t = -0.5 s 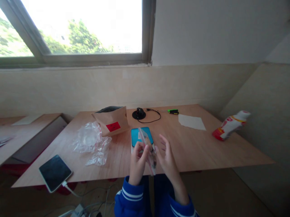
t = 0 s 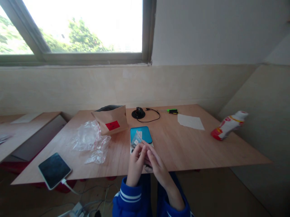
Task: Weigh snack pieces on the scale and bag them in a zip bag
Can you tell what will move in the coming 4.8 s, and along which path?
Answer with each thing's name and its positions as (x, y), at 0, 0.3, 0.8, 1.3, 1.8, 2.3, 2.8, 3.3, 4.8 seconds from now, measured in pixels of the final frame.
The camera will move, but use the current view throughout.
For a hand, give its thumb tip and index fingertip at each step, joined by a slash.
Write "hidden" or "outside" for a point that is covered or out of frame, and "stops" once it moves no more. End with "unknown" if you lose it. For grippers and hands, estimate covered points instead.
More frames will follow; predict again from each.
clear zip bag with red seal: (141, 146) (141, 148) (141, 148) (141, 148) (142, 149) (142, 150) (142, 151) (142, 151) (146, 155)
left hand: (147, 147)/(147, 152) (145, 148)/(146, 152) (145, 150)/(146, 153) (146, 150)/(148, 154) (147, 150)/(149, 156) (146, 151)/(148, 153) (147, 152)/(150, 154) (145, 151)/(148, 156) (144, 158)/(143, 166)
right hand: (149, 151)/(143, 141) (147, 152)/(141, 143) (148, 152)/(142, 142) (149, 152)/(143, 142) (151, 152)/(144, 143) (149, 152)/(143, 144) (152, 151)/(143, 145) (150, 152)/(144, 146) (156, 149)/(154, 150)

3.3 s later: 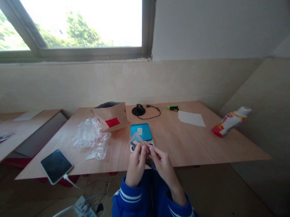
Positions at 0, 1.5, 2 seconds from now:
clear zip bag with red seal: (142, 147) (146, 151) (151, 145)
left hand: (145, 148)/(148, 153) (144, 154)/(143, 162) (134, 145)/(136, 141)
right hand: (149, 148)/(144, 142) (156, 145)/(154, 147) (160, 136)/(158, 138)

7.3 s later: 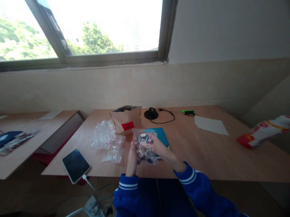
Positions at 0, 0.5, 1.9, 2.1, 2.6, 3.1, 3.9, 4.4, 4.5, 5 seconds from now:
clear zip bag with red seal: (145, 146) (143, 144) (133, 148) (133, 147) (133, 144) (138, 146) (126, 140) (130, 132) (137, 132) (141, 137)
small bunch of brown snack pieces: hidden hidden hidden hidden (135, 155) (141, 146) hidden hidden hidden hidden
dark dried snack piece: hidden hidden hidden hidden hidden hidden (133, 148) (135, 142) (139, 141) (139, 143)
left hand: (134, 141)/(142, 147) (142, 147)/(141, 143) (130, 149)/(132, 146) (130, 149)/(132, 146) (130, 147)/(131, 144) (135, 147)/(135, 143) (128, 148)/(125, 139) (136, 145)/(131, 133) (139, 144)/(133, 133) (136, 144)/(135, 140)
right hand: (139, 143)/(141, 136) (142, 141)/(141, 138) (124, 108)/(123, 111) (122, 111)/(124, 115) (142, 134)/(141, 135) (140, 146)/(138, 142) (129, 107)/(128, 109) (145, 133)/(144, 132) (146, 136)/(145, 134) (142, 142)/(144, 143)

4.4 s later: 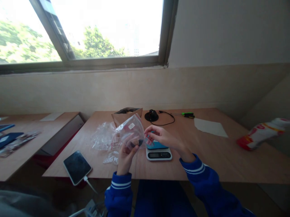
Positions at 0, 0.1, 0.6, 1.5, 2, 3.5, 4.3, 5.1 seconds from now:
brown paper pouch with red label: (127, 118) (127, 118) (127, 118) (127, 118) (126, 120) (133, 141) (132, 119) (132, 121)
clear zip bag with red seal: (133, 133) (139, 134) (143, 139) (114, 148) (112, 143) (112, 143) (113, 147) (110, 154)
dark dried snack piece: (137, 143) (140, 143) (141, 145) (129, 113) hidden hidden hidden hidden
left hand: (138, 146)/(133, 134) (140, 146)/(135, 134) (138, 145)/(137, 141) (121, 142)/(118, 137) (116, 121)/(112, 118) (100, 138)/(99, 138) (115, 147)/(109, 142) (131, 137)/(125, 129)
right hand: (147, 134)/(146, 134) (147, 137)/(146, 135) (144, 144)/(145, 144) (123, 113)/(122, 115) (136, 112)/(137, 104) (143, 147)/(137, 142) (142, 105)/(140, 107) (141, 117)/(144, 114)

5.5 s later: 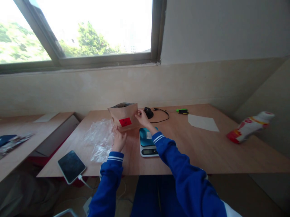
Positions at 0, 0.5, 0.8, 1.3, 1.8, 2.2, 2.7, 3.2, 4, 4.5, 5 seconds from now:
left hand: (125, 133)/(119, 125) (126, 146)/(126, 142) (133, 156)/(137, 157) (134, 156)/(137, 158) (134, 156)/(137, 157) (134, 156)/(138, 158) stops
right hand: (135, 114)/(137, 111) (175, 134)/(174, 132) (180, 152)/(178, 154) (179, 153)/(176, 154) (179, 154)/(176, 154) (174, 147)/(171, 148) (125, 105)/(122, 108) (125, 109)/(124, 109) (156, 132)/(155, 132) (138, 101)/(133, 98) (122, 104)/(118, 104)

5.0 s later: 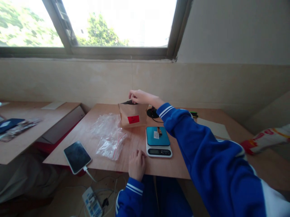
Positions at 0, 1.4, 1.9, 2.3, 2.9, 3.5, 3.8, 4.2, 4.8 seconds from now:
pair of dark curled snack pieces: hidden (135, 97) (154, 135) (154, 135) (152, 134) stops
right hand: (133, 99)/(129, 99) (137, 95)/(136, 95) (157, 133)/(156, 134) (158, 131)/(156, 130) (161, 130)/(158, 127) (175, 147)/(168, 144) (170, 153)/(165, 151) (171, 152)/(165, 149) (169, 153)/(163, 151)

